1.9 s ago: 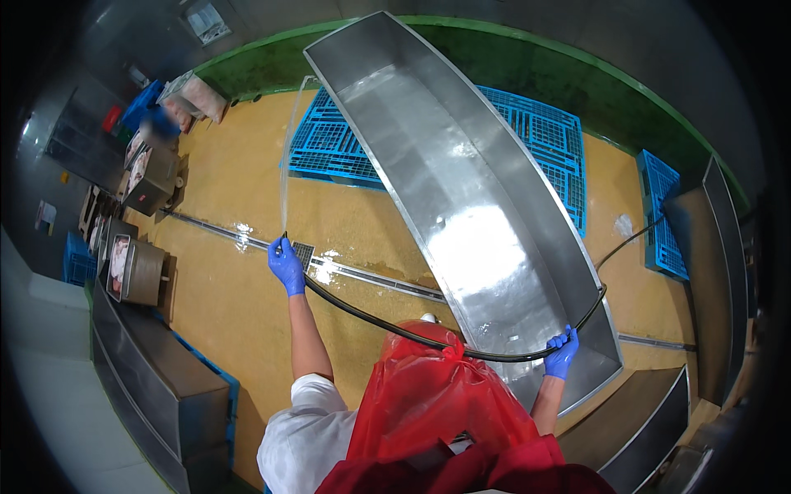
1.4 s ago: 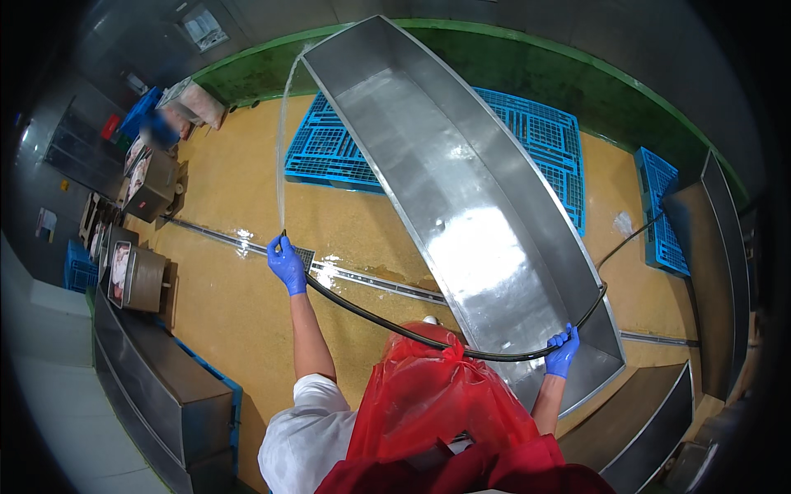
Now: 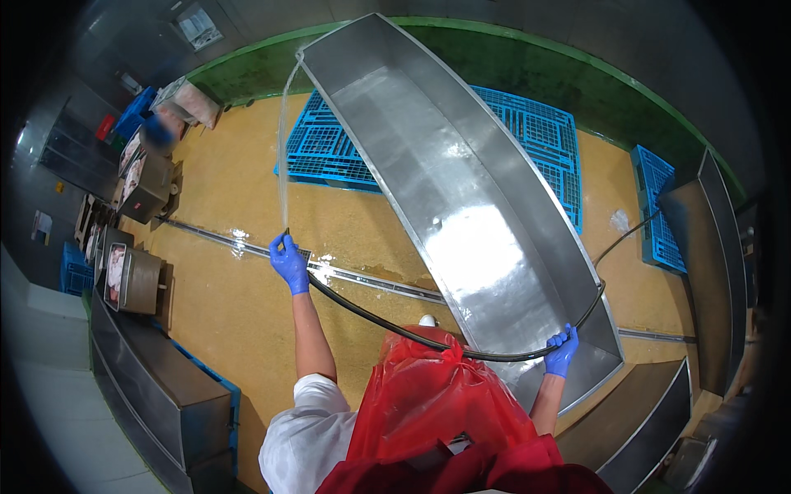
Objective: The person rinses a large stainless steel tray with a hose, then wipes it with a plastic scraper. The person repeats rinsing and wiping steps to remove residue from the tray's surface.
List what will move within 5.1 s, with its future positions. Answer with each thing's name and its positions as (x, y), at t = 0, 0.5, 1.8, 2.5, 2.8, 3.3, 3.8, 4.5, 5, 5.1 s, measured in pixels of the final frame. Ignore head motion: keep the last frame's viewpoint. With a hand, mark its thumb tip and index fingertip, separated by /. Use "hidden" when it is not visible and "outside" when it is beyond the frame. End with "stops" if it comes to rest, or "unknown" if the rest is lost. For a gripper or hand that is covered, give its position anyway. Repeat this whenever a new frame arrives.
black rubber hose: (433, 345) (433, 346) (424, 351) (412, 364) (416, 382) (432, 445) (430, 469) (434, 473) (429, 458) (427, 463)
left hand: (286, 236)/(283, 237) (302, 232)/(300, 231) (310, 224)/(308, 221) (309, 206)/(308, 204) (326, 228)/(325, 225) (368, 325)/(367, 318) (391, 369)/(390, 362) (439, 366)/(438, 357) (255, 302)/(252, 299) (270, 313)/(267, 309)
right hand: (575, 327)/(568, 327) (575, 325)/(568, 325) (565, 331)/(558, 329) (549, 346)/(541, 342) (554, 342)/(545, 342) (561, 403)/(553, 405) (571, 442)/(565, 443) (574, 468)/(570, 467) (555, 435)/(549, 438) (557, 436)/(551, 438)

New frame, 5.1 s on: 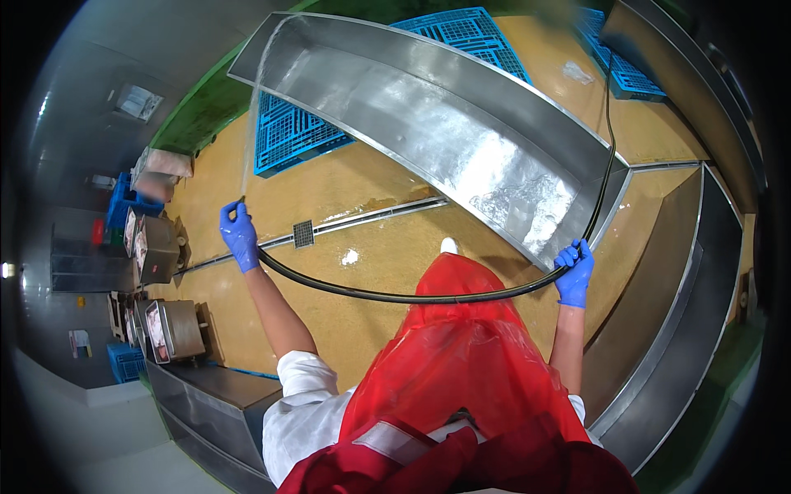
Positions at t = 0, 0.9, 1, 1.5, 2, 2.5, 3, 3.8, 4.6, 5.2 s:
black rubber hose: (435, 300) (460, 281) (454, 272) (425, 214) (443, 187) (473, 190) (450, 179) (398, 128) (371, 103) (370, 104)
left hand: (242, 206)/(241, 206) (397, 149)/(398, 147) (425, 142)/(425, 140) (457, 100)/(458, 101) (489, 95)/(492, 96) (513, 110)/(510, 111) (450, 86)/(449, 84) (331, 37)/(324, 38) (273, 9)/(267, 11) (259, 10)/(252, 13)
right hand: (584, 240)/(577, 242) (626, 249)/(619, 250) (625, 250)/(617, 249) (591, 217)/(581, 211) (618, 187)/(606, 181) (634, 205)/(623, 198) (586, 200)/(579, 195) (526, 127)/(525, 133) (481, 97)/(478, 96) (474, 96)/(471, 96)

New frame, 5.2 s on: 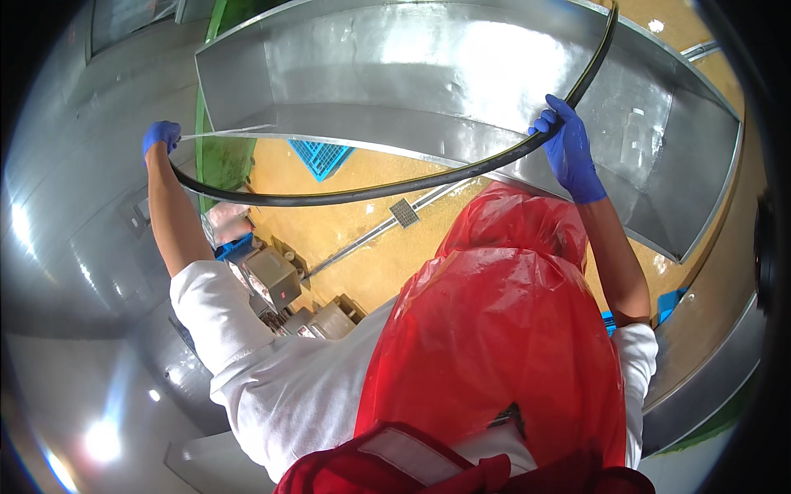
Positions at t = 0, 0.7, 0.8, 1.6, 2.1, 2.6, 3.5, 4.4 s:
black rubber hose: (414, 184) (411, 165) (411, 166) (403, 182) (486, 228) (582, 206) (658, 261) (702, 230)
left hand: (175, 132)/(173, 143) (153, 144)/(152, 146) (151, 145)/(149, 147) (178, 160)/(181, 163) (371, 52)/(369, 52) (365, 110)/(372, 115) (703, 191)/(697, 190) (633, 164)/(624, 153)
right hand: (550, 102)/(545, 99) (558, 106)/(559, 110) (557, 105)/(560, 112) (552, 128)/(553, 136) (643, 201)/(635, 198) (703, 240)/(712, 237) (664, 295)/(666, 288) (699, 231)/(706, 233)

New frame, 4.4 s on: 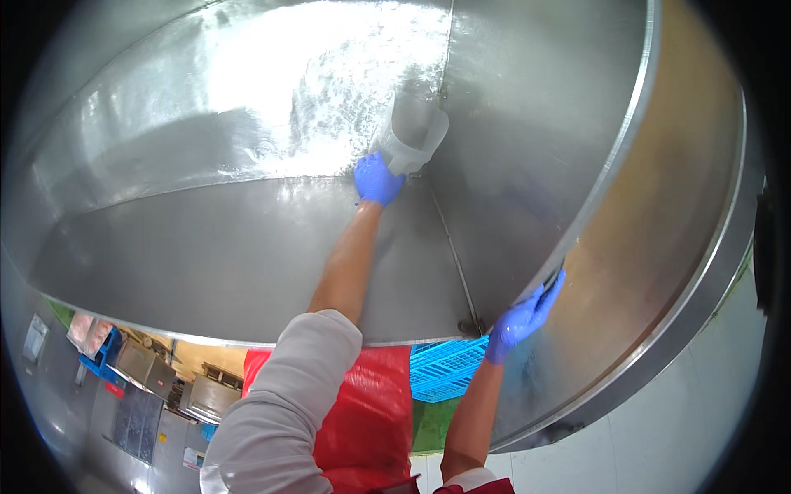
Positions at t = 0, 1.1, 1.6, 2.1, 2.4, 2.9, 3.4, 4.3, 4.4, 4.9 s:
black rubber hose: (552, 277) hidden (546, 263) (553, 239) (557, 237) (545, 282) (540, 279) (533, 274) (559, 231) (537, 259)
translucent plastic jug scraper: (409, 136) (398, 161) (469, 265) (561, 388) (587, 421) (216, 177) (395, 161) (605, 374) (628, 400) (378, 264)
left hand: (399, 171)/(380, 157) (381, 177)/(385, 167) (394, 267)/(406, 244) (468, 375)/(483, 354) (496, 385)/(517, 364) (204, 196)/(204, 184) (381, 175)/(385, 170) (498, 362)/(530, 340) (521, 374)/(553, 350) (309, 262)/(316, 241)
right hand: (544, 285)/(563, 274) (539, 300)/(540, 279) (545, 294)/(550, 271) (542, 287)/(544, 262) (537, 290)/(541, 267) (548, 293)/(553, 268) (551, 301)/(553, 276) (522, 272)/(545, 270) stops

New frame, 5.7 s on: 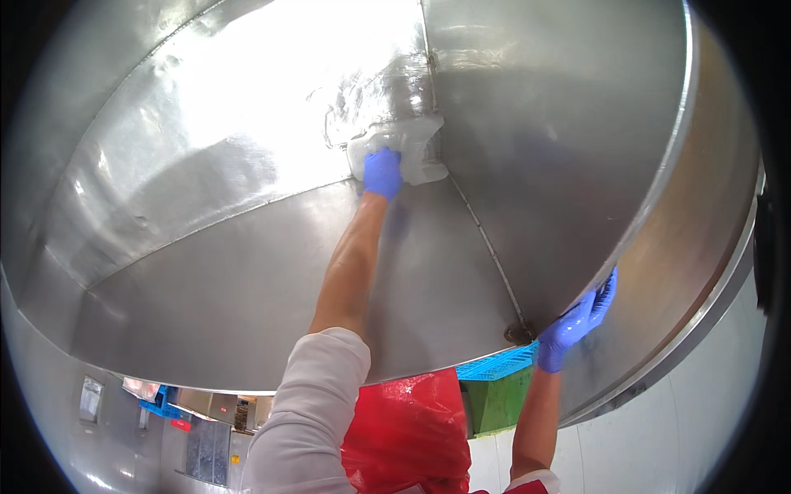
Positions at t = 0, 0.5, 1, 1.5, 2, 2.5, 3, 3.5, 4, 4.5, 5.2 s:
black rubber hose: (590, 235) (594, 233) (601, 211) (595, 248) (596, 242) (597, 236) (595, 235) (593, 234) hidden hidden (596, 232)
translucent plastic jug scraper: (399, 152) (511, 297) (554, 374) (344, 263) (372, 158) (472, 210) (637, 276) (275, 220) (396, 151) (639, 294) (461, 351)
left hand: (393, 167)/(396, 163) (430, 323)/(446, 296) (547, 429)/(560, 408) (290, 288)/(297, 263) (356, 175)/(357, 173) (405, 235)/(416, 209) (658, 380)/(677, 328) (245, 260)/(238, 241) (385, 163)/(386, 159) (495, 326)/(534, 254) (372, 388)/(386, 334)
right hand: (597, 284)/(610, 264) (582, 272)/(592, 253) (584, 286)/(587, 267) (598, 281)/(596, 255) (599, 287)/(596, 261) (589, 275)/(589, 257) (575, 272)/(576, 253) (586, 266)/(590, 249) (594, 276)/(595, 256) (556, 272)/(568, 261) (586, 262)/(594, 245)

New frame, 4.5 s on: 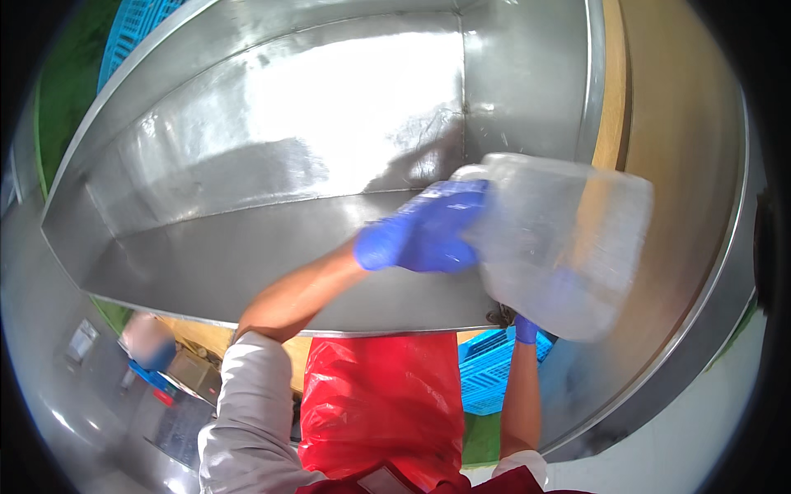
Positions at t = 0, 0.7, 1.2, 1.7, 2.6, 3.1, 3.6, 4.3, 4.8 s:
black rubber hose: hidden (570, 250) (568, 253) (567, 256) (565, 248) (556, 253) (547, 258) (519, 460) (516, 458)
translucent plastic jug scraper: (554, 242) (448, 300) (410, 179) (503, 184) (383, 207) (433, 171) hidden (291, 352) (211, 367)
left hand: (465, 256)/(480, 203) (380, 315)/(398, 280) (396, 187)/(396, 186) (448, 190)/(457, 166) (345, 234)/(344, 219) (424, 182)/(424, 180) (652, 165)/(655, 135) (281, 364)/(256, 324) (208, 376)/(205, 360)
right hand: (539, 285)/(551, 278) (559, 272)/(569, 261) (564, 280)/(571, 268) (560, 272)/(567, 262) (555, 269)/(563, 260) (561, 279)/(567, 267) (551, 264)/(559, 254) (607, 436)/(632, 419) (596, 435)/(626, 401)

